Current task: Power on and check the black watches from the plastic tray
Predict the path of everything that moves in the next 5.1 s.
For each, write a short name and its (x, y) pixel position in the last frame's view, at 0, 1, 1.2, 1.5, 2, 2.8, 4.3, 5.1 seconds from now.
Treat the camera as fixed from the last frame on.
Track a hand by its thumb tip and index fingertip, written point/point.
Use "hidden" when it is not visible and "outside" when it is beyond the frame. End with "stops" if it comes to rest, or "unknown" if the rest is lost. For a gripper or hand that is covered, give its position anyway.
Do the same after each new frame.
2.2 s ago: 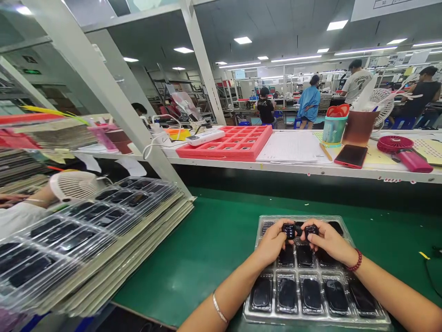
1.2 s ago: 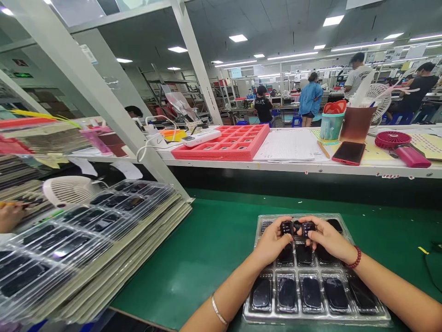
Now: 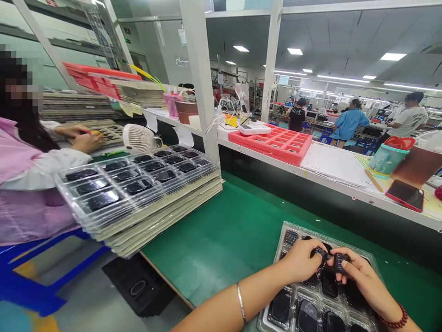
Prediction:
left hand: (319, 257)/(328, 254) (325, 261)/(329, 246) (325, 261)/(330, 247) (326, 260)/(329, 243) (321, 262)/(328, 245) (324, 258)/(329, 245) (335, 264)/(327, 241) (336, 263)/(327, 242)
right hand: (340, 260)/(332, 251) (343, 266)/(333, 245) (342, 266)/(333, 246) (343, 263)/(333, 246) (342, 268)/(333, 246) (343, 268)/(333, 246) (339, 266)/(329, 249) (345, 264)/(333, 245)

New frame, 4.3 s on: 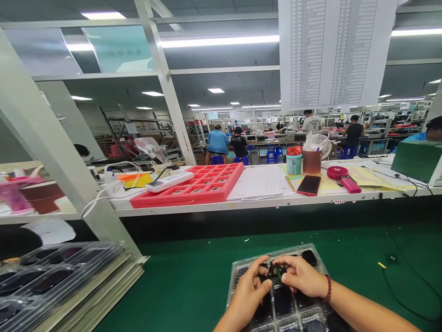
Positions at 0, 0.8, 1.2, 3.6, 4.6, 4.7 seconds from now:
black smartwatch: (264, 272) (262, 271) (268, 269) hidden (267, 259) (268, 258)
black smartwatch: (279, 271) (277, 268) (283, 263) (277, 266) (279, 249) (282, 250)
left hand: (274, 280)/(269, 259) (273, 279)/(269, 261) (268, 270)/(268, 260) unknown
right hand: (277, 279)/(272, 267) (280, 275)/(274, 261) (283, 265)/(277, 253) (282, 266)/(277, 264) (283, 249)/(278, 242) (285, 249)/(279, 241)

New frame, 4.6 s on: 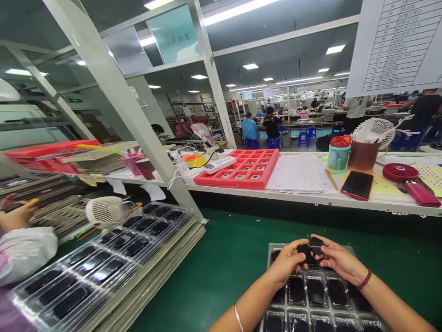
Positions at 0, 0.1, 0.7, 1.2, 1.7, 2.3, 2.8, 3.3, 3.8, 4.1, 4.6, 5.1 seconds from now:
black smartwatch: (303, 252) (304, 251) (306, 261) (303, 262) (302, 260) (303, 266) stops
black smartwatch: (316, 245) (319, 247) (317, 258) (320, 260) (323, 262) stops
left hand: (308, 254)/(309, 242) (306, 255)/(307, 239) (308, 263)/(307, 250) (306, 267)/(309, 253) (306, 265)/(306, 248) (305, 268)/(308, 259) (307, 267)/(309, 259) (306, 270)/(308, 256) (303, 270)/(307, 254) (305, 264)/(308, 254) (303, 261)/(308, 253) (304, 266)/(309, 257)
right hand: (321, 247)/(313, 237) (322, 247)/(315, 236) (321, 259)/(312, 245) (321, 266)/(311, 252) (320, 263)/(314, 258) (318, 267)/(311, 263) (318, 266)/(311, 263) (320, 272)/(311, 259) (321, 271)/(310, 259) (321, 268)/(310, 259) (321, 259)/(312, 257) (320, 264)/(311, 258)

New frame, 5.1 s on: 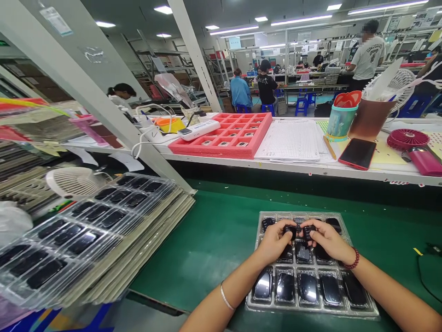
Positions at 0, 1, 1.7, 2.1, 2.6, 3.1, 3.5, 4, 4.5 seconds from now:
right hand: (308, 232)/(300, 226) (307, 233)/(300, 229) (309, 235)/(299, 225) (308, 238)/(299, 226) (308, 238)/(298, 226) (309, 239)/(299, 224) (309, 235)/(299, 222) (312, 241)/(299, 224) (310, 237)/(299, 225)

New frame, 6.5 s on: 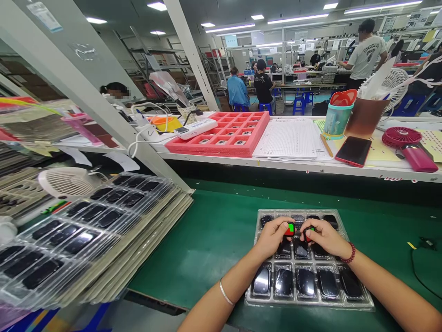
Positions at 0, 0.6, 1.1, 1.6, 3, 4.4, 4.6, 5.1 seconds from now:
black smartwatch: (310, 233) (308, 230) (305, 230) (305, 229) (304, 228) (310, 224) stops
left hand: (290, 223)/(295, 220) (293, 233)/(295, 217) stops
right hand: (304, 232)/(301, 233) (304, 236)/(298, 226) (304, 236)/(297, 226) (306, 237)/(296, 225) (306, 238)/(296, 219) (306, 232)/(303, 220) (306, 233)/(302, 222) (307, 234)/(301, 225)

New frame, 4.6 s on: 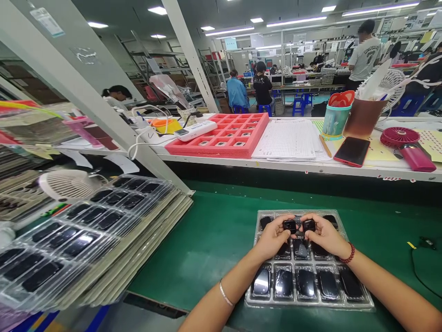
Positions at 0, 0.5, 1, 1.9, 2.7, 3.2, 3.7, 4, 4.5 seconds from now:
black smartwatch: (309, 225) (308, 226) (307, 229) (309, 229) (306, 229) outside (348, 316) (316, 235) hidden
left hand: (294, 232)/(295, 217) (294, 234)/(296, 221) (293, 231)/(296, 224) (290, 233)/(296, 219) outside (296, 250)/(297, 219) (295, 231)/(293, 218) (297, 236)/(297, 222) unknown
right hand: (305, 234)/(301, 223) (306, 234)/(301, 225) (306, 231)/(300, 225) (307, 236)/(301, 229) (307, 229)/(299, 222) outside/(337, 296) (356, 312)/(317, 279) (316, 237)/(306, 224) unknown

